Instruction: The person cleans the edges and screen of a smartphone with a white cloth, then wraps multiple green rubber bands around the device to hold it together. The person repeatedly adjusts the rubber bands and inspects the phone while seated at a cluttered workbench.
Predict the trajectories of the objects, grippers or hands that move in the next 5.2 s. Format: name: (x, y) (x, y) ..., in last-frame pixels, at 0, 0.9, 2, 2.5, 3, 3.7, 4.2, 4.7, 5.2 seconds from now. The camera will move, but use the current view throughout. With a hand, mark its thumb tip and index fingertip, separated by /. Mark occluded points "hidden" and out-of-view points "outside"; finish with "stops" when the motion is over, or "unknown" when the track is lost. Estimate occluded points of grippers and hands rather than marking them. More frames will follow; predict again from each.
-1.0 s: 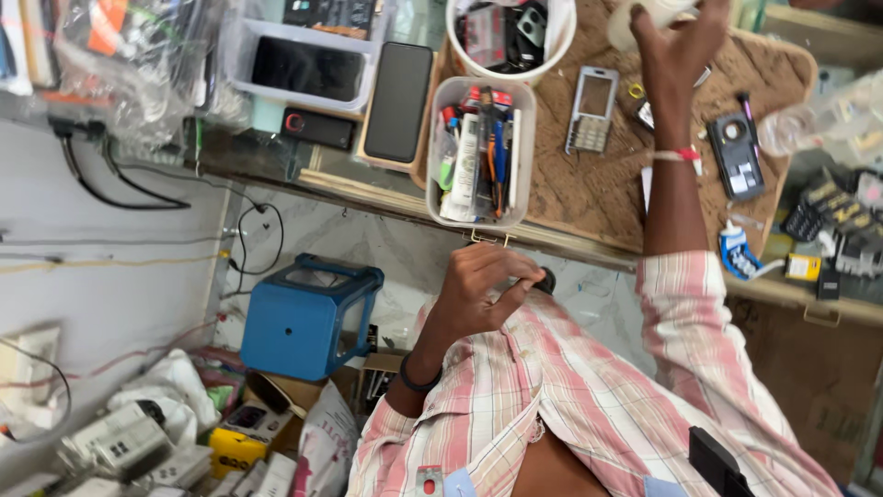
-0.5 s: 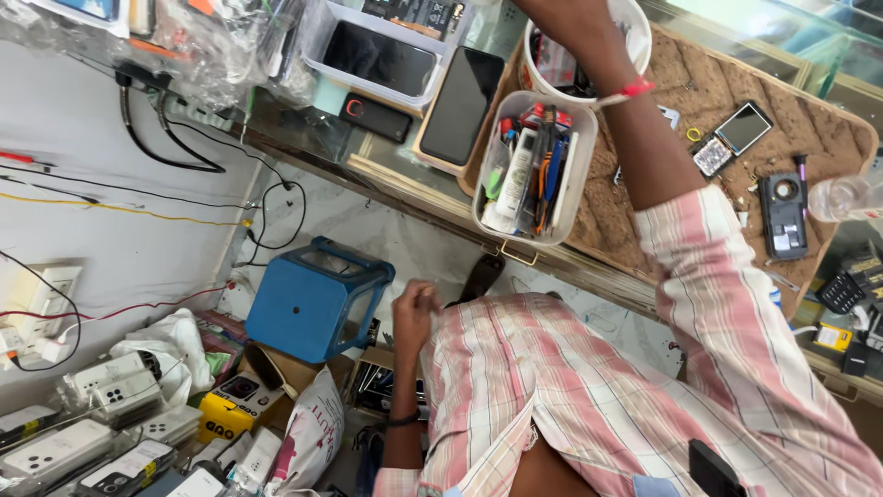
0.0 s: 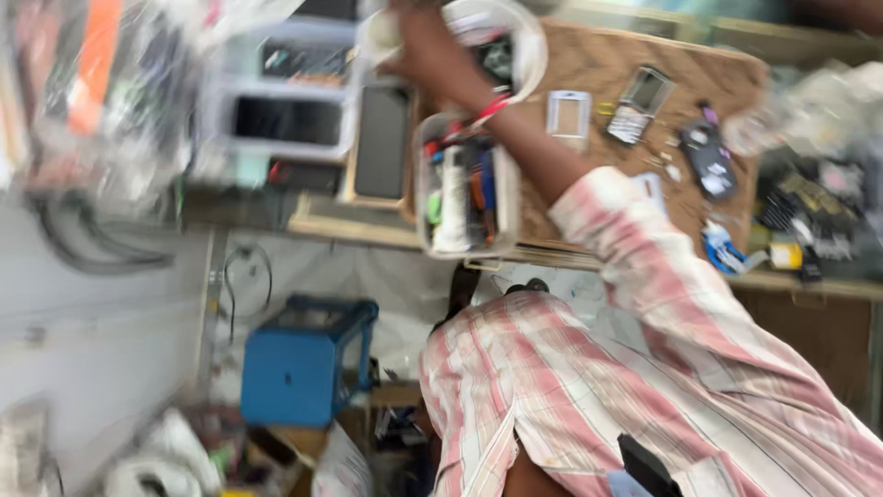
left hand: (425, 347)/(427, 348) (540, 290)/(589, 247) (536, 413)/(568, 385) (469, 364)/(498, 325) (416, 359)/(438, 319) (619, 277)/(640, 235) (615, 283)/(623, 248) (638, 219)/(685, 193) (647, 217)/(696, 191)

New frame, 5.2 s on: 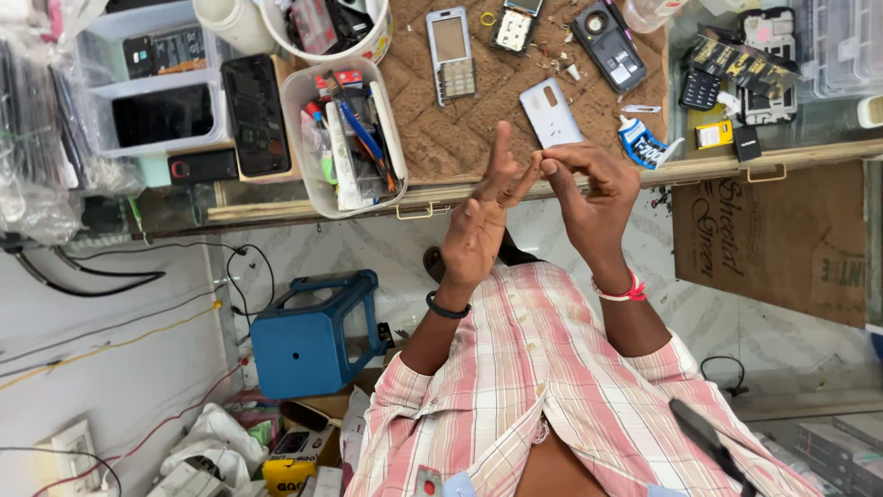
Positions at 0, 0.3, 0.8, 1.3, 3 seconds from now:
left hand: (472, 201)/(515, 166) (476, 213)/(522, 178) (444, 206)/(480, 172) (466, 215)/(507, 180) (475, 232)/(460, 225)
right hand: (548, 157)/(549, 150) (554, 144)/(547, 156) (561, 142)/(554, 171) (567, 137)/(562, 153) outside

